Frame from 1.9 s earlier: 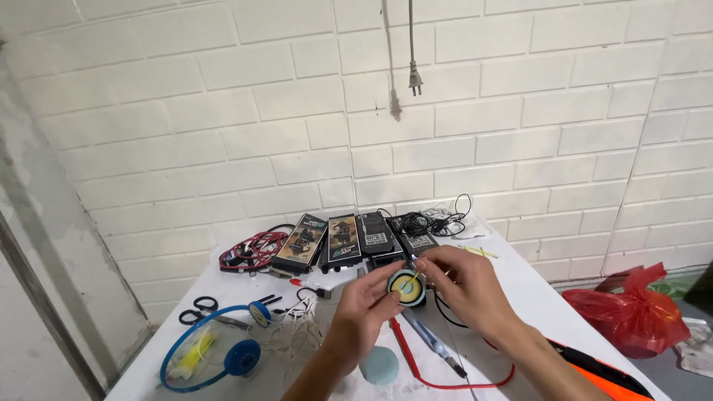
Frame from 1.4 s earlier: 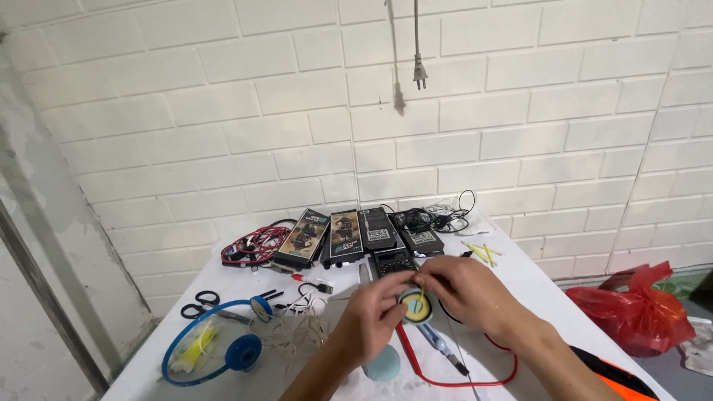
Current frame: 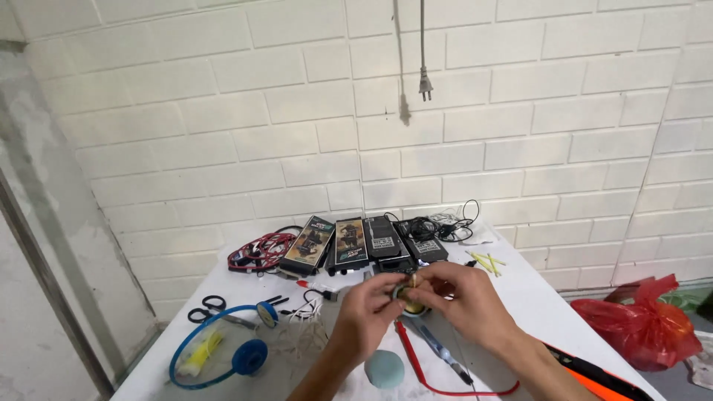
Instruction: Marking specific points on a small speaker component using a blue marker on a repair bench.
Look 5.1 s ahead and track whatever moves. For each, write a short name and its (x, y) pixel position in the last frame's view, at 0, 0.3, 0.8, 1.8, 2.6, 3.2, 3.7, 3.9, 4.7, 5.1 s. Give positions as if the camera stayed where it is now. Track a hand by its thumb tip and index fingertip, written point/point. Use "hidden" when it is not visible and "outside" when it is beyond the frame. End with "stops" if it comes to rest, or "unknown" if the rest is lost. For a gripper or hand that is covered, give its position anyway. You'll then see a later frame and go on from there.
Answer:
light blue round earcup housing: (412, 299) (410, 285) (415, 299) (402, 290) (414, 289) (412, 287) (405, 278) (415, 292) (390, 282) (403, 288)
yellow cotton swab: (413, 283) (413, 281) (418, 286) (406, 287) (422, 278) (414, 279) (414, 272) (419, 280) (394, 292) (414, 282)
left hand: (406, 307)/(406, 282) (403, 290)/(395, 265) (411, 300)/(411, 277) (400, 291)/(395, 271) (410, 298)/(405, 271) (405, 295)/(402, 272) (400, 290)/(394, 266) (410, 305)/(408, 278) (387, 296)/(379, 268) (398, 294)/(396, 272)
right hand: (409, 297)/(413, 288) (423, 276)/(418, 278) (424, 273)/(418, 267) (408, 290)/(403, 279) (425, 275)/(422, 261) (421, 279)/(419, 270) (422, 269)/(416, 265) (426, 271)/(416, 263) (412, 305)/(397, 293) (428, 281)/(419, 275)

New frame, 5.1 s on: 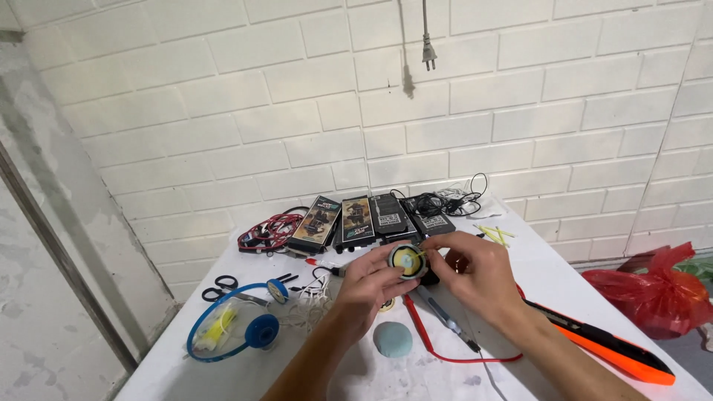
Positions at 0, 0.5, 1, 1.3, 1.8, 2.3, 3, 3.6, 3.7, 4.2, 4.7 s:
light blue round earcup housing: (408, 262) (403, 259) (402, 256) (397, 250) (387, 251) (399, 263) (392, 260) (381, 252) (370, 249) (366, 251) (350, 242)
yellow cotton swab: (418, 255) (418, 254) (412, 252) (405, 247) (418, 248) (431, 248) (408, 261) (399, 264) (438, 235) hidden hidden
left hand: (403, 268)/(401, 246) (403, 269)/(406, 243) (407, 264)/(413, 257) (401, 256)/(408, 254) (379, 240)/(392, 245) (387, 255)/(398, 244) (384, 252)/(391, 237) (375, 250)/(373, 225) (362, 248)/(363, 231) (361, 254)/(359, 232) (339, 238)/(341, 230)
right hand: (432, 254)/(422, 248) (433, 254)/(425, 244) (429, 258)/(418, 248) (429, 259)/(417, 248) (452, 241)/(468, 214) (445, 231)/(441, 231) (424, 270)/(431, 273) (413, 273)/(427, 287) (445, 242)/(448, 247) (498, 266)/(499, 264) (374, 316)/(374, 293)

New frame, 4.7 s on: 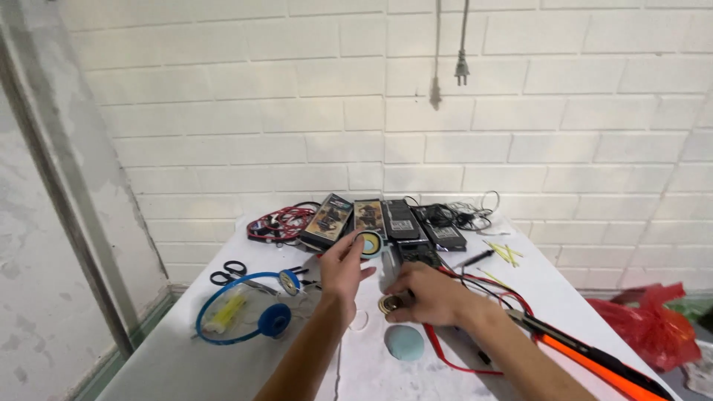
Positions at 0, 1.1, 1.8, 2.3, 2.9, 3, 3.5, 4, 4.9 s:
light blue round earcup housing: (369, 244) (406, 250) (408, 251) (407, 248) (406, 249) (407, 249) (406, 246) (413, 250) (423, 250)
round gold and black speaker driver: (390, 303) (414, 253) (418, 252) (416, 250) (409, 251) (409, 250) (409, 246) (415, 252) (426, 252)
left hand: (360, 239)/(360, 232) (395, 247)/(400, 231) (398, 252)/(399, 233) (404, 256)/(400, 232) (398, 251)/(401, 230) (398, 249)/(400, 229) (412, 257)/(403, 225) (416, 265)/(404, 234) (412, 259)/(412, 243)
right hand: (387, 320)/(387, 298) (409, 268)/(411, 239) (408, 265)/(415, 241) (412, 261)/(412, 243) (412, 268)/(410, 230) (412, 266)/(410, 231) (413, 262)/(412, 233) (423, 252)/(421, 244) (425, 245)/(415, 243)

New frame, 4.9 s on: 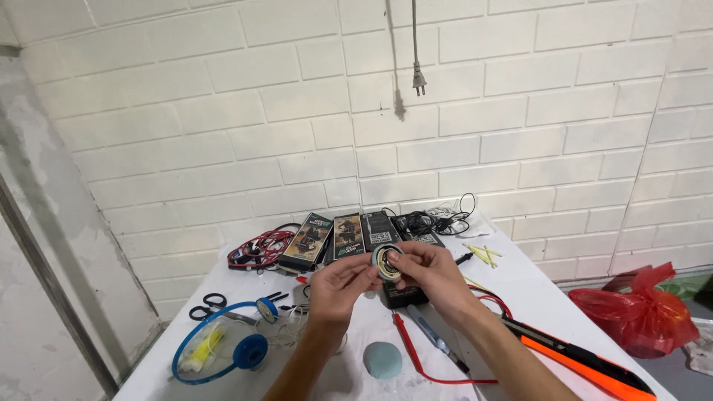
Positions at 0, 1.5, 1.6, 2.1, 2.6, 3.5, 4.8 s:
round gold and black speaker driver: (389, 264) (391, 263) (389, 262) (382, 257) (378, 253) (388, 271) (389, 274)
left hand: (377, 272)/(377, 255) (377, 276)/(377, 274) (375, 273)/(376, 274) (374, 270)/(366, 244) (368, 269)/(362, 242) (385, 284)/(382, 256) (376, 278)/(377, 280)
right hand: (389, 256)/(382, 255) (390, 255)/(391, 245) (390, 254)/(393, 247) (382, 267)/(379, 238) (382, 268)/(380, 234) (385, 267)/(380, 257) (387, 269)/(385, 260)

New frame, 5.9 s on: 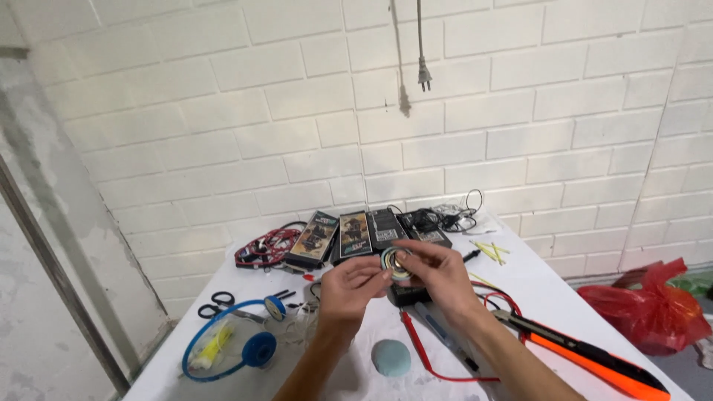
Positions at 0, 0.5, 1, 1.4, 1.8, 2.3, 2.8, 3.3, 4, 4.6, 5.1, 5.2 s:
left hand: (391, 274)/(387, 264) (386, 271)/(385, 255) (380, 266)/(382, 258) (384, 276)/(392, 276) (378, 279)/(380, 278) (379, 279)/(382, 281) (376, 265)/(379, 259) (381, 273)/(383, 266) (378, 278)/(379, 274) (370, 281)/(361, 292) (387, 271)/(385, 258) (383, 269)/(380, 257)

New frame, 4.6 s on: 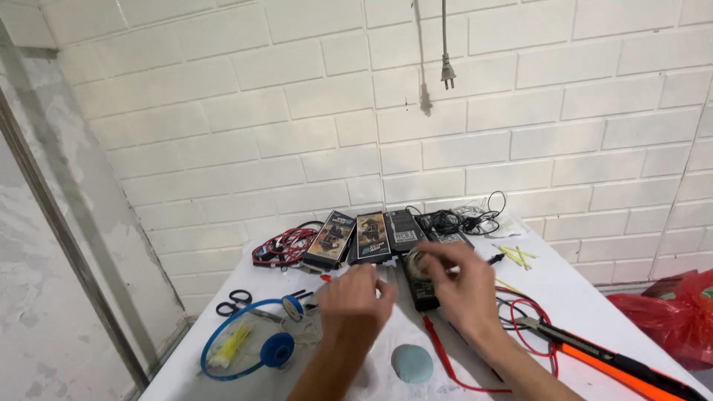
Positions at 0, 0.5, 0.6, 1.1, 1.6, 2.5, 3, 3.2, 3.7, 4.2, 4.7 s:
light blue round earcup housing: (418, 264) (410, 262) (406, 265) (404, 266) (415, 263) (415, 269) (411, 285) (412, 284) (410, 276) (415, 281) (415, 280)
round gold and black speaker driver: (419, 265) (412, 265) (408, 268) (405, 266) (416, 263) (418, 272) (412, 289) (414, 287) (411, 280) (415, 284) (417, 282)
left hand: (388, 285)/(379, 297) (408, 276)/(406, 262) (403, 274)/(400, 262) (394, 271)/(394, 259) (403, 271)/(406, 274) (398, 273)/(399, 271) (394, 284)/(396, 279) (399, 289)/(398, 283) (398, 287)/(399, 280) (405, 282)/(407, 287) (401, 283)/(405, 281)
right hand: (427, 261)/(417, 247) (416, 263)/(409, 247) (414, 266)/(406, 250) (402, 280)/(396, 246) (408, 272)/(415, 253) (417, 270)/(433, 263) (411, 287)/(419, 281) (416, 287)/(414, 272) (408, 278)/(408, 269) (412, 282)/(401, 268) (417, 280)/(409, 260)

